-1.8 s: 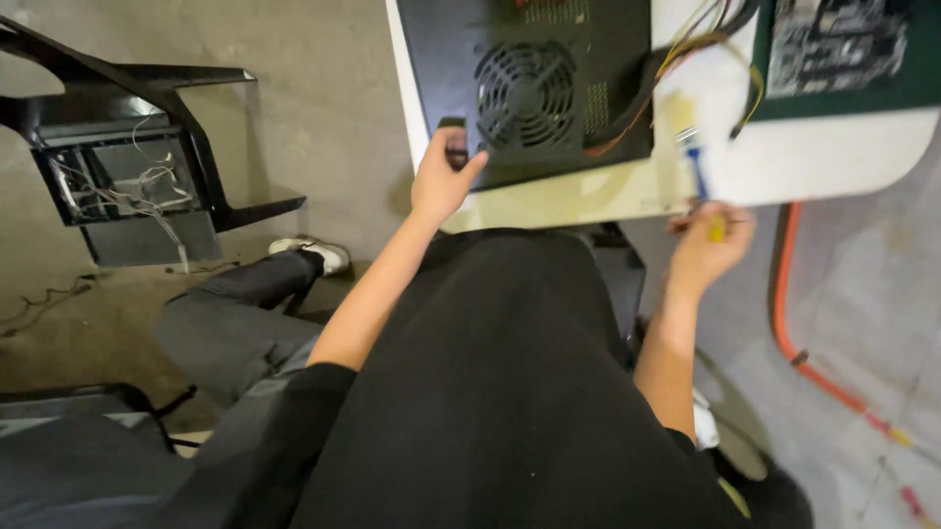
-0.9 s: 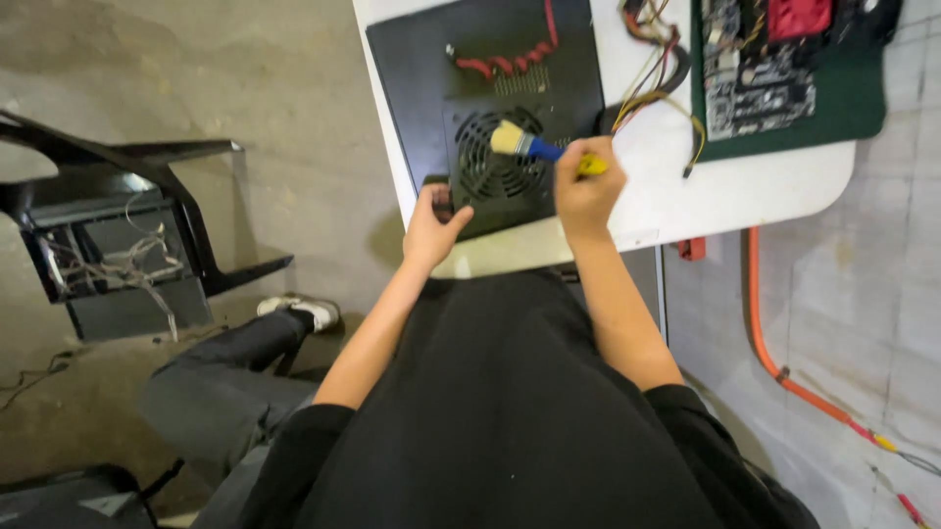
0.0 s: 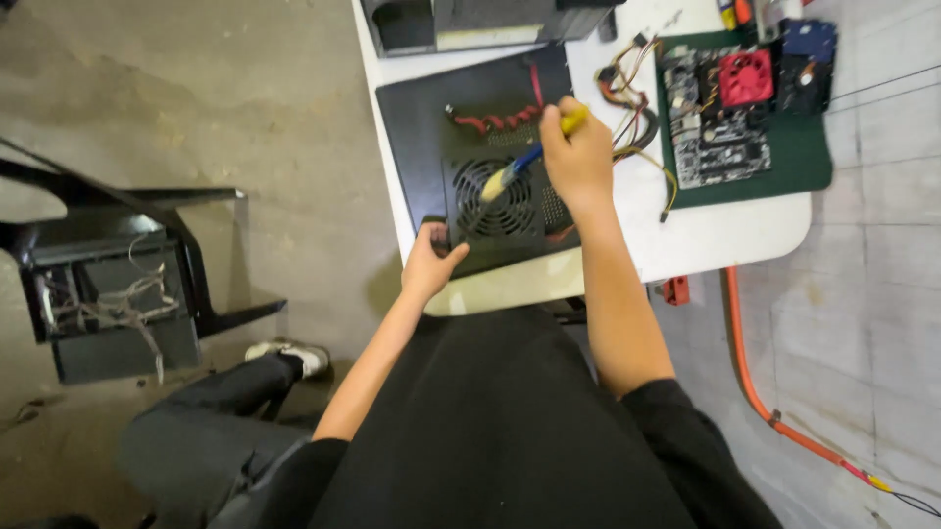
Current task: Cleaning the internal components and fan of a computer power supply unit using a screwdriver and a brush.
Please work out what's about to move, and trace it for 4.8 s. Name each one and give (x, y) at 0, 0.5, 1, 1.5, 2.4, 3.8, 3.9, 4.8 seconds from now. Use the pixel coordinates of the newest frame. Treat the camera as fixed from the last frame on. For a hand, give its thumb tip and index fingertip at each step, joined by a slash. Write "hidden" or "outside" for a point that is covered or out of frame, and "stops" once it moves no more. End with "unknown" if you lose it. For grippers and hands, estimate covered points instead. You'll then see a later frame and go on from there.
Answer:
paintbrush with blue and yellow handle: (529, 156) (535, 173) (512, 193) (497, 205) (538, 208) (611, 226) (667, 175) (696, 294)
bundle of power supply cables with connectors: (638, 121) (638, 121) (638, 121) (638, 121) (638, 121) (638, 121) (638, 121) (612, 135)
left hand: (467, 245)/(446, 231) (467, 249)/(445, 229) (467, 247)/(445, 229) (468, 246)/(445, 229) (409, 256)/(387, 228) (488, 260)/(490, 210) (502, 256)/(503, 209) (581, 143)/(572, 148)
right hand: (549, 110)/(560, 137) (564, 136)/(558, 161) (535, 176)/(536, 191) (503, 213)/(507, 215) (535, 229)/(537, 232) (624, 224)/(627, 216) (652, 203)/(656, 194) (736, 277)/(708, 280)

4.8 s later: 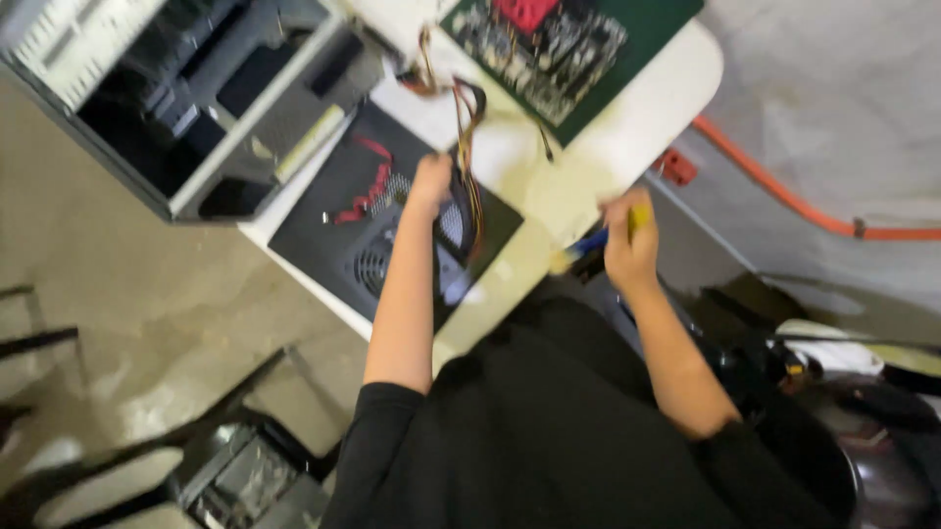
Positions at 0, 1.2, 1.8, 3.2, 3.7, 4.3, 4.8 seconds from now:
paintbrush with blue and yellow handle: (597, 240) (475, 160) (465, 178) (499, 186) (488, 192) (485, 193) (505, 210)
bundle of power supply cables with connectors: (465, 129) (473, 151) (430, 179) (443, 146) (446, 132) (419, 175) (421, 181)
left hand: (447, 154)/(450, 159) (396, 213)/(404, 209) (425, 177)/(404, 139) (404, 124)/(418, 108) (413, 137)/(418, 106) (404, 172)/(410, 146) (390, 158)/(385, 155)
right hand: (617, 203)/(603, 216) (458, 152)/(476, 169) (423, 188)/(432, 169) (516, 209)/(506, 196) (514, 206)/(502, 191) (514, 202)/(498, 192) (524, 188)/(512, 194)

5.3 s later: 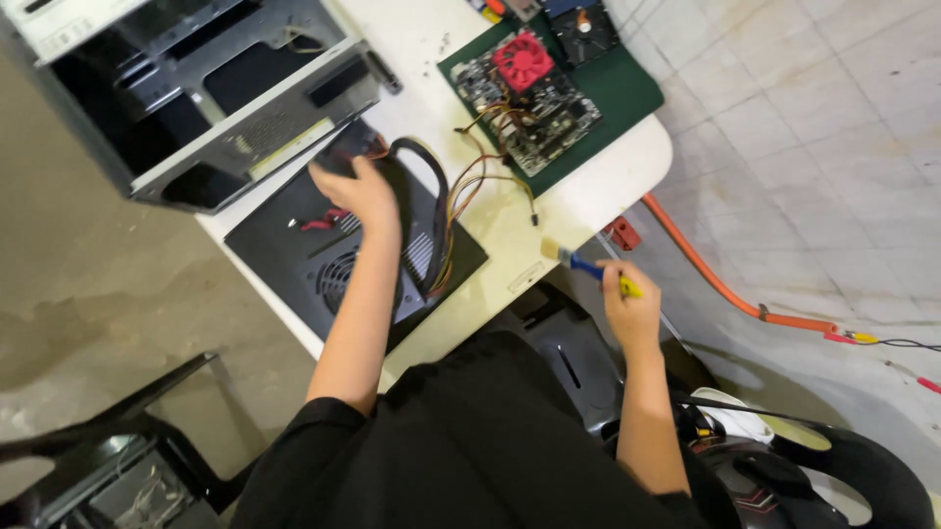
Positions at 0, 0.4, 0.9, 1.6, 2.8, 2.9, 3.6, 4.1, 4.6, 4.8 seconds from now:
paintbrush with blue and yellow handle: (588, 269) (575, 298) (575, 223) (561, 233) (588, 264) (587, 250) (515, 246) (492, 237) (530, 221) (556, 230)
bundle of power supply cables with connectors: (438, 184) (454, 167) (455, 170) (456, 186) (442, 181) (440, 179) (447, 170) (438, 170) (440, 183) (437, 178)
left hand: (365, 159)/(328, 160) (467, 115)/(464, 135) (495, 148)/(503, 134) (493, 180)/(507, 177) (500, 184)/(488, 173) (496, 179)/(487, 178) (452, 154)/(463, 148) (440, 167)/(452, 160) (427, 168)/(431, 205) (443, 185)/(438, 204)
right hand: (608, 264)/(596, 267) (595, 297)/(584, 298) (596, 266)/(589, 244) (575, 257)/(573, 240) (599, 270)/(591, 264) (599, 259)/(588, 252) (531, 248)/(527, 239) (516, 252)/(508, 240) (552, 229)/(540, 224) (584, 228)/(565, 223)

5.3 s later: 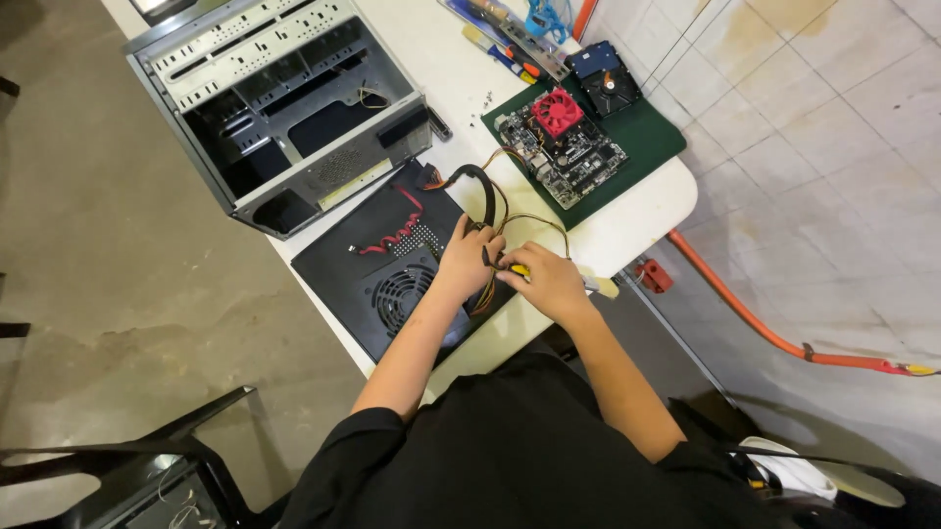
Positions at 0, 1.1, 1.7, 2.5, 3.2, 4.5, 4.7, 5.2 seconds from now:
paintbrush with blue and yellow handle: (562, 279) (587, 244) (572, 257) (609, 274) (568, 215) (639, 283) (607, 271) (593, 275)
bundle of power supply cables with connectors: (488, 209) (482, 216) (484, 215) (475, 208) (487, 213) (484, 229) (488, 224) (488, 219)
left hand: (493, 258)/(494, 254) (467, 232)/(480, 241) (459, 230)/(472, 241) (514, 177)/(519, 154) (483, 184)/(495, 188) (576, 246)/(578, 237) (568, 233)/(571, 223) (551, 225)/(555, 222)
right hand: (498, 275)/(502, 262) (610, 229)/(600, 234) (584, 235)/(578, 245) (616, 261)/(615, 267) (586, 227)/(576, 214) (654, 292)/(648, 283) (618, 288)/(614, 278) (598, 289)/(594, 276)

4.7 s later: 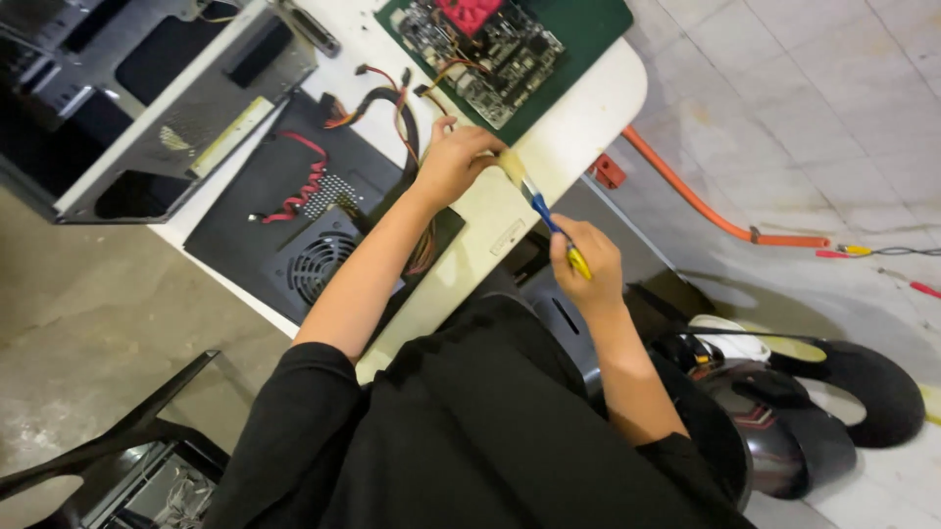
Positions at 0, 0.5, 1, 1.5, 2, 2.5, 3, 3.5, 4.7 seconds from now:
paintbrush with blue and yellow handle: (545, 215) (530, 223) (495, 205) (519, 188) (501, 187) (461, 186) stops
black power supply unit with fan grille: (337, 264) (337, 264) (337, 264) (337, 264) (337, 264) (337, 264) (329, 258) (319, 257) (315, 265)
bundle of power supply cables with connectors: (413, 153) (412, 146) (422, 112) (415, 103) (411, 119) (404, 114) (406, 121) (421, 115) (382, 83)
left hand: (502, 162)/(504, 149) (481, 153)/(485, 148) (442, 116)/(450, 107) (396, 131)/(397, 113) (337, 231)/(314, 212) (291, 309)/(261, 305) (322, 292)/(274, 284) (320, 293)/(275, 291) (325, 72)/(361, 49)
right hand: (558, 237)/(554, 222) (536, 241)/(531, 225) (507, 221)/(502, 208) (541, 179)/(533, 187) (520, 204)/(522, 202) (475, 207)/(480, 187) (393, 202)/(406, 198) (394, 142)/(396, 142) (379, 109)/(369, 86)

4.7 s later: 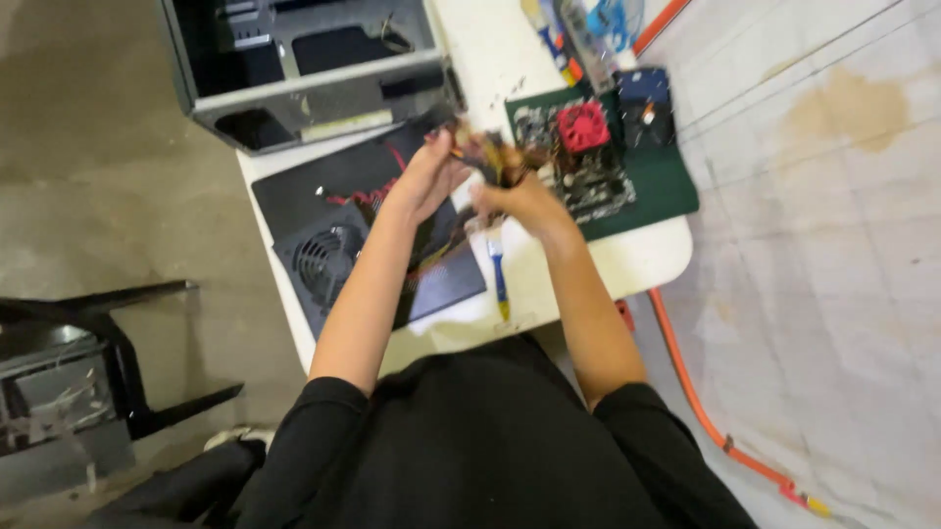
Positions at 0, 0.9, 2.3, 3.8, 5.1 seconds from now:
paintbrush with blue and yellow handle: (498, 273) (498, 273) (498, 273) (589, 183) (477, 231)
bundle of power supply cables with connectors: (485, 165) (502, 150) (508, 167) (472, 159) (422, 155)
left hand: (450, 137)/(483, 134) (523, 107)/(513, 108) (515, 123)/(511, 107) (446, 103)/(446, 104) (375, 96)/(365, 99)
right hand: (474, 182)/(475, 161) (514, 114)/(513, 93) (546, 140)/(538, 139) (580, 244)/(585, 216) (488, 275)/(478, 257)

